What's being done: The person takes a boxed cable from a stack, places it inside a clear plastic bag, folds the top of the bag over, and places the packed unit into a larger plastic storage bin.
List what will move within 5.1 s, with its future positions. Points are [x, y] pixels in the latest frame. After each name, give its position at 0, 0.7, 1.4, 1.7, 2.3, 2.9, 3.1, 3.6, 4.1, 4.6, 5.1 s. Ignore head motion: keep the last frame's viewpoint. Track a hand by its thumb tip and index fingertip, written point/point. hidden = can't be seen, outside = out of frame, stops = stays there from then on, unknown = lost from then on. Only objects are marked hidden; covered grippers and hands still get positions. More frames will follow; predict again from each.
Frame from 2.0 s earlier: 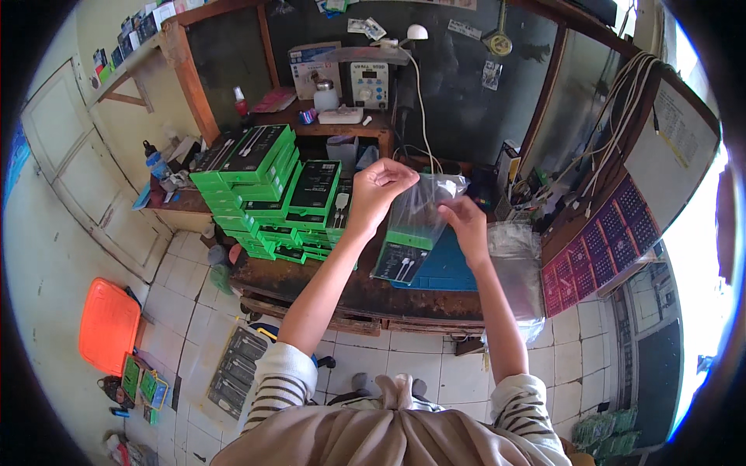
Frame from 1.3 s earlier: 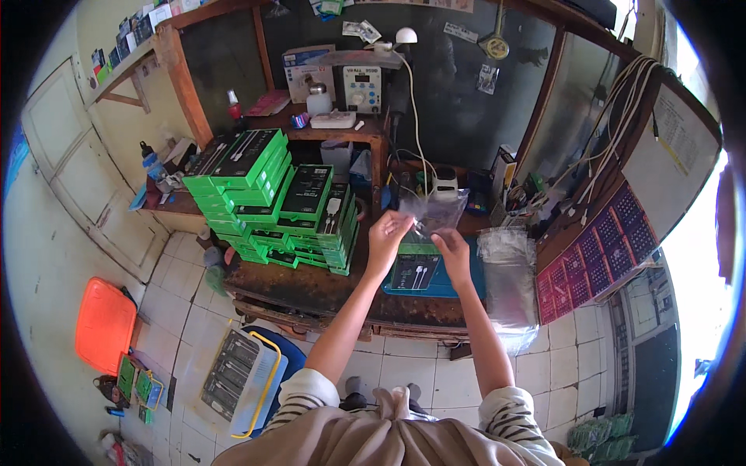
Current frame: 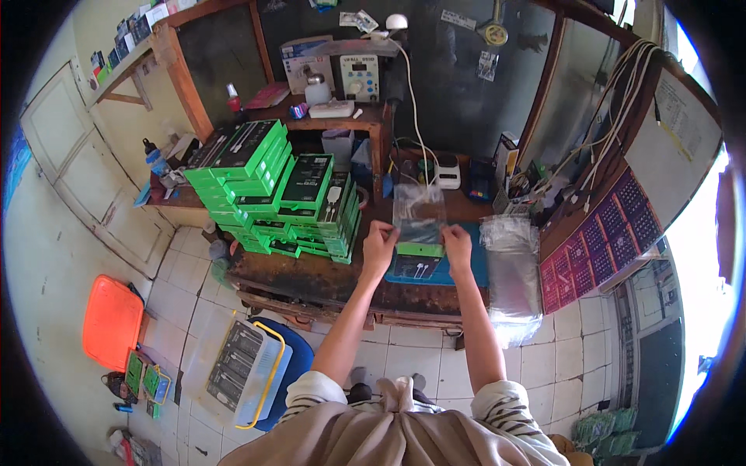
green and black cable box: [416, 259] [417, 258] [334, 294] [245, 344] [237, 386] [270, 398] [276, 399] [271, 394] hidden hidden hidden
clear plastic bag: [418, 228] [417, 258] [334, 294] [245, 344] [237, 386] [270, 398] [276, 399] [271, 394] hidden hidden hidden
left hand: [396, 227]/[387, 227] [411, 269]/[404, 244] [339, 324]/[326, 316] [255, 365]/[249, 370] [235, 400]/[227, 392] [265, 406]/[259, 400] [265, 404]/[264, 402] [266, 404]/[264, 405] [255, 348]/[253, 343] [313, 236]/[297, 218] [323, 221]/[310, 204]
right hand: [441, 226]/[445, 235] [418, 264]/[425, 238] [356, 299]/[353, 299] [264, 352]/[267, 342] [253, 372]/[238, 368] [281, 391]/[265, 389] [284, 391]/[268, 391] [272, 384]/[267, 384] [281, 337]/[276, 332] [342, 209]/[349, 199] [326, 196]/[343, 181]

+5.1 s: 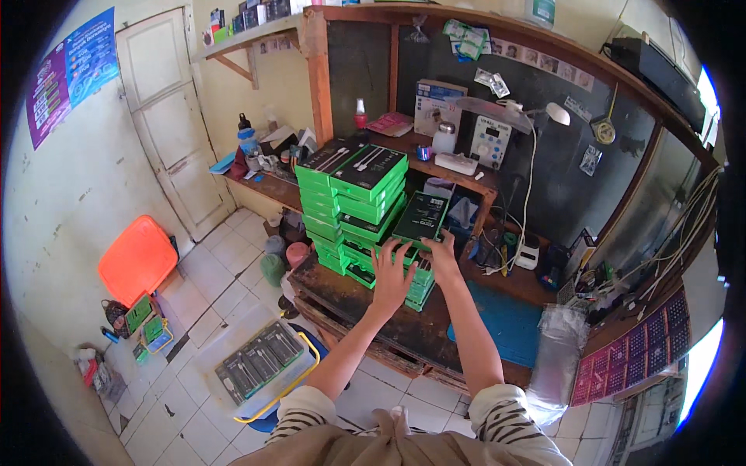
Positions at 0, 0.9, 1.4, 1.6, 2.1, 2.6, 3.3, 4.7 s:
green and black cable box: [421, 219] [488, 331] stops
clear plastic bag: hidden hidden hidden hidden [540, 372] [547, 336] [449, 341] [445, 336]
left hand: [413, 264]/[408, 243] [468, 347]/[470, 330] [529, 369]/[539, 351] [535, 380]/[545, 364] [542, 371]/[544, 365] [541, 315]/[535, 315] [458, 317]/[452, 286] [457, 301]/[444, 297]
right hand: [421, 240]/[437, 231] [484, 356]/[497, 346] [539, 378]/[556, 368] [530, 387]/[553, 374] [552, 375]/[559, 367] [555, 350]/[554, 344] [471, 318]/[472, 317] [469, 324]/[475, 318]

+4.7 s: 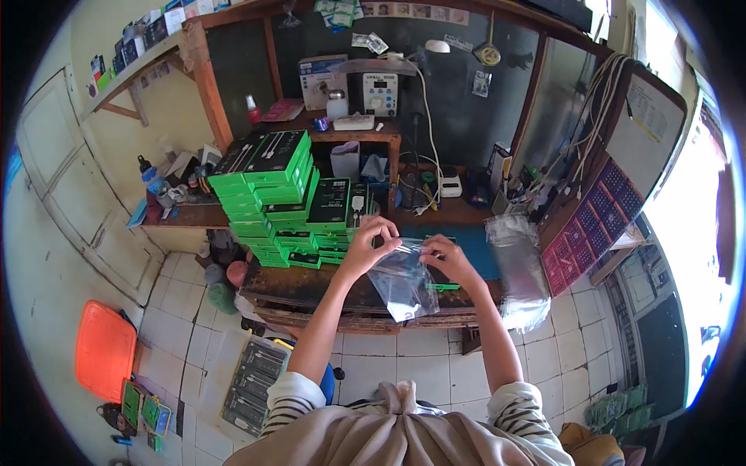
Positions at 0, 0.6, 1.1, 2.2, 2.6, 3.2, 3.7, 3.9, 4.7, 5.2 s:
green and black cable box: [444, 268] [444, 268] [438, 260] [450, 238] [450, 239] [441, 239] [482, 192] [473, 199] [460, 220] [458, 229]
clear plastic bag: [403, 280] [395, 274] [394, 289] [408, 278] [411, 279] [408, 279] [419, 277] [422, 276] [421, 288] [422, 292]
left hand: [399, 243]/[386, 244] [389, 229]/[384, 227] [387, 251]/[383, 248] [410, 246]/[405, 242] [412, 245]/[408, 241] [411, 244]/[407, 240] [424, 246]/[422, 241] [427, 248]/[425, 242] [417, 258]/[413, 248] [408, 258]/[408, 253]
right hand: [420, 261]/[423, 253] [430, 230]/[428, 227] [423, 275]/[457, 253] [449, 228]/[459, 202] [447, 228]/[457, 214] [440, 254]/[450, 243] [469, 208]/[466, 201] [456, 220]/[457, 207] [455, 248]/[455, 225] [457, 256]/[454, 228]

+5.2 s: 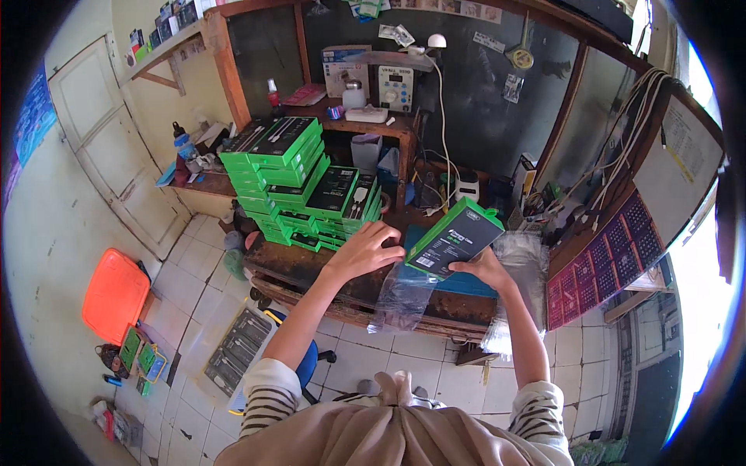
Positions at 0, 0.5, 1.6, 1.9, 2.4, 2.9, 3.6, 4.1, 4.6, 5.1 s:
green and black cable box: [455, 239] [447, 233] [445, 223] [434, 226] [429, 239] [425, 240] [420, 258] [417, 259] [420, 260] [418, 267]
clear plastic bag: [403, 296] [406, 298] [410, 294] [424, 296] [415, 295] [415, 288] [415, 283] [414, 284] [419, 261] [425, 237]
left hand: [397, 259]/[397, 253] [400, 267]/[399, 261] [419, 252]/[402, 210] [420, 258]/[404, 191] [415, 252]/[407, 202] [412, 247]/[409, 211] [410, 252]/[404, 246] [408, 252]/[406, 238] [411, 214]/[407, 212] [422, 190]/[414, 190]
right hand: [450, 266]/[455, 237] [446, 260]/[450, 243] [447, 256]/[472, 208] [448, 260]/[472, 201] [444, 254]/[460, 205] [440, 253]/[451, 206] [439, 254]/[444, 246] [437, 251]/[439, 246] [449, 216]/[453, 216] [427, 231]/[452, 217]

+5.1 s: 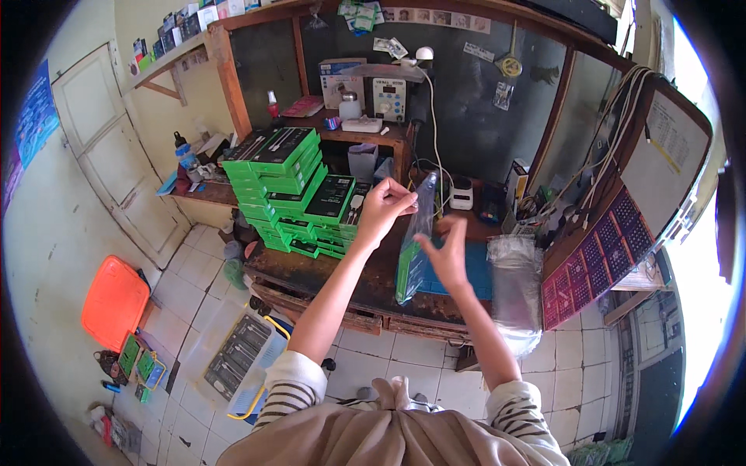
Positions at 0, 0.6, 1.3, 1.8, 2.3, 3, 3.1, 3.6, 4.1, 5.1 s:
green and black cable box: [411, 268] [405, 249] [413, 269] [417, 266] [415, 270] [417, 267] [416, 272] [383, 293] [247, 347] [265, 372]
clear plastic bag: [417, 239] [406, 209] [425, 236] [425, 229] [419, 241] [417, 267] [416, 272] [383, 293] [247, 347] [265, 372]
left hand: [413, 194]/[406, 195] [376, 214]/[370, 204] [410, 223]/[408, 225] [408, 231]/[406, 222] [398, 233]/[392, 236] [414, 280]/[404, 262] [413, 281]/[403, 266] [377, 311]/[363, 306] [241, 360]/[243, 365] [260, 397]/[257, 394]
right hand: [419, 234]/[444, 220] [422, 220]/[424, 219] [448, 226]/[444, 231] [445, 232]/[444, 239] [443, 237]/[444, 249] [423, 275]/[430, 253] [424, 281]/[432, 263] [393, 300]/[400, 294] [265, 359]/[269, 344] [270, 356]/[255, 352]

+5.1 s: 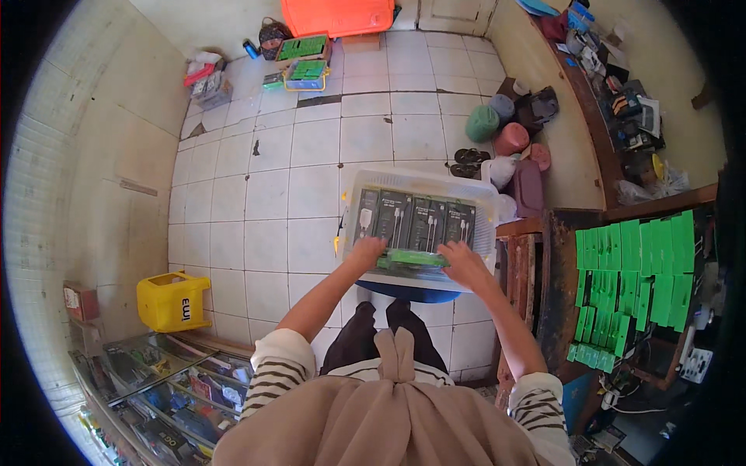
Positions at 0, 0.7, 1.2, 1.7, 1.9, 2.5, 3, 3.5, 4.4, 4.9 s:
green and black cable box: [416, 260] [397, 265] [384, 265] [399, 253] [410, 249] [437, 263] [438, 265] [429, 266] [429, 262] hidden
clear plastic bag: [416, 260] [397, 265] [384, 265] [399, 253] [410, 249] [437, 263] [438, 265] [429, 266] [429, 262] hidden
left hand: [377, 253]/[379, 247] [387, 244]/[389, 241] [381, 250]/[383, 244] [374, 260]/[382, 245] [391, 256]/[400, 239] [421, 270]/[433, 251] [419, 276]/[433, 253] [414, 263]/[415, 254] [411, 265]/[407, 253] [558, 310]/[572, 289]
right hand: [445, 271]/[441, 250] [422, 280]/[416, 259] [397, 276]/[394, 264] [404, 261]/[409, 247] [421, 256]/[422, 225] [452, 265]/[448, 253] [447, 276]/[448, 253] [447, 268]/[446, 263] [451, 260]/[450, 257] [577, 333]/[585, 325]

